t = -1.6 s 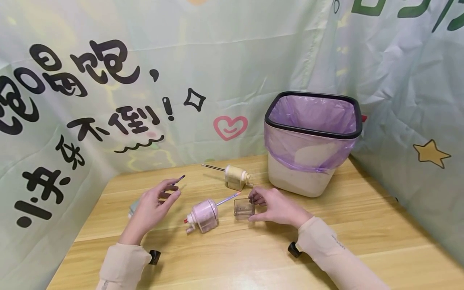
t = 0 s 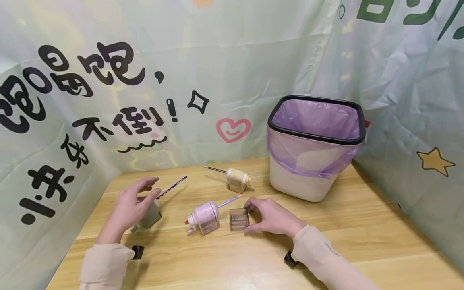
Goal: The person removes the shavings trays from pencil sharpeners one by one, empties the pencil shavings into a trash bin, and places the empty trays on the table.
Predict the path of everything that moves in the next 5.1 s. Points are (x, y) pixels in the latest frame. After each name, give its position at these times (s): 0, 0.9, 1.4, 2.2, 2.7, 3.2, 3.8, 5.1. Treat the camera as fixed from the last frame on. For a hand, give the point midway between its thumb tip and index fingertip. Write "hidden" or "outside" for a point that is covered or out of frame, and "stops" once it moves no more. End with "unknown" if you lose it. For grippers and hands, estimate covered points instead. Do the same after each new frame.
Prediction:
gray-green sharpener with blue pencil: (150, 214) (150, 214) (150, 214) (150, 214) (153, 207) (154, 206) (155, 207) (158, 200)
left hand: (162, 184) (155, 188) (150, 190) (152, 200) (152, 207) (151, 211) (152, 211) (156, 203)
right hand: (247, 221) (246, 222) (247, 218) (249, 211) (251, 211) (247, 214) stops

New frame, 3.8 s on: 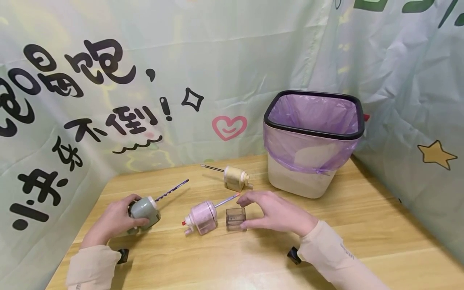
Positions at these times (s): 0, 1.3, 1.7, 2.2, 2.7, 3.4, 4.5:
gray-green sharpener with blue pencil: (145, 212) (146, 204) (150, 202) (154, 202) (158, 203) (177, 207) (203, 215)
left hand: (148, 212) (152, 205) (155, 201) (160, 202) (165, 204) (184, 209) (209, 218)
right hand: (242, 215) (242, 214) (241, 214) (242, 215) (240, 215) (232, 217) (224, 225)

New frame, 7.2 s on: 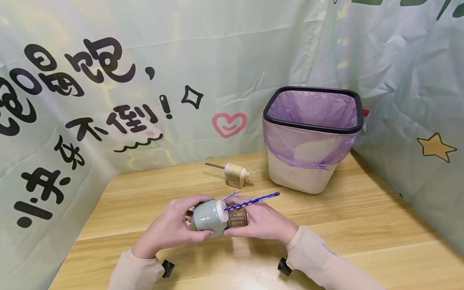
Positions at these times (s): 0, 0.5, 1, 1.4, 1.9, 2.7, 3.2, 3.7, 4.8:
gray-green sharpener with blue pencil: (210, 216) (205, 215) (201, 213) (198, 211) (194, 207) (180, 201) (171, 197) (169, 197) (170, 204)
gray translucent shavings tray: hidden (225, 218) (224, 215) (222, 212) (221, 208) stops
left hand: (218, 219) (213, 218) (210, 215) (206, 213) (202, 209) (187, 201) (178, 197) (174, 197) (173, 204)
right hand: (225, 221) (226, 218) (227, 216) (229, 216) (231, 211) stops

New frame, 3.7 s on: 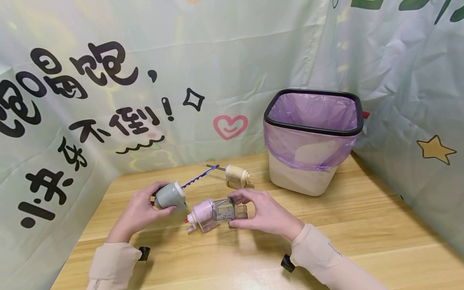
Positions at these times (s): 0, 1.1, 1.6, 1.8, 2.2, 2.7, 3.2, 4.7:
gray-green sharpener with blue pencil: (170, 198) (171, 205) (170, 206) stops
gray translucent shavings tray: (224, 209) (225, 209) (225, 209) (225, 209) (226, 208) (236, 201) (253, 185) (310, 120)
left hand: (175, 198) (175, 206) (175, 207) (174, 207) (175, 208) (176, 208) (185, 193) (252, 136)
right hand: (231, 212) (233, 212) (233, 212) (233, 212) (234, 211) (245, 201) (262, 187) (323, 122)

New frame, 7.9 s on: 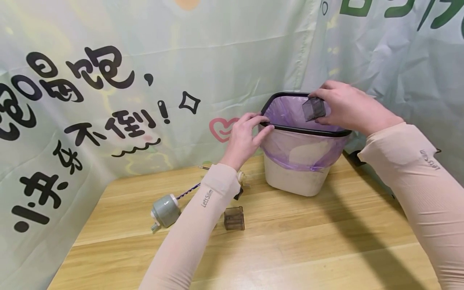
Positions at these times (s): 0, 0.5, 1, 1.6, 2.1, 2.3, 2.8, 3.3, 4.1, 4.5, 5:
gray translucent shavings tray: (314, 109) (314, 110) (315, 111) (312, 110) (307, 108) (307, 107) (301, 114) (298, 117) (280, 151) (273, 165) (265, 179)
left hand: (276, 124) (276, 124) (276, 123) (276, 123) (273, 121) (269, 121) (256, 123) (246, 129) (238, 141) (237, 145) (234, 148)
right hand: (319, 110) (317, 111) (317, 109) (314, 108) (312, 108) (313, 107) (311, 114) (310, 119) (293, 154) (284, 168) (276, 182)

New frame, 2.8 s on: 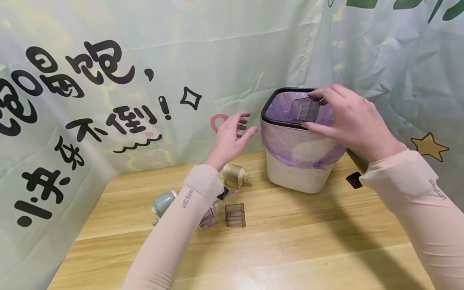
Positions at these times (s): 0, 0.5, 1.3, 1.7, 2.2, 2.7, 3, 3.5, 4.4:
gray translucent shavings tray: (304, 110) (302, 114) (282, 148) (275, 163) (267, 177) (263, 185) (260, 192) (259, 198) (260, 204)
left hand: (258, 120) (248, 126) (240, 138) (239, 142) (236, 145) (231, 148) (229, 149) (223, 151) (215, 152)
right hand: (315, 111) (314, 116) (295, 152) (286, 166) (278, 180) (273, 188) (269, 194) (268, 200) (269, 206)

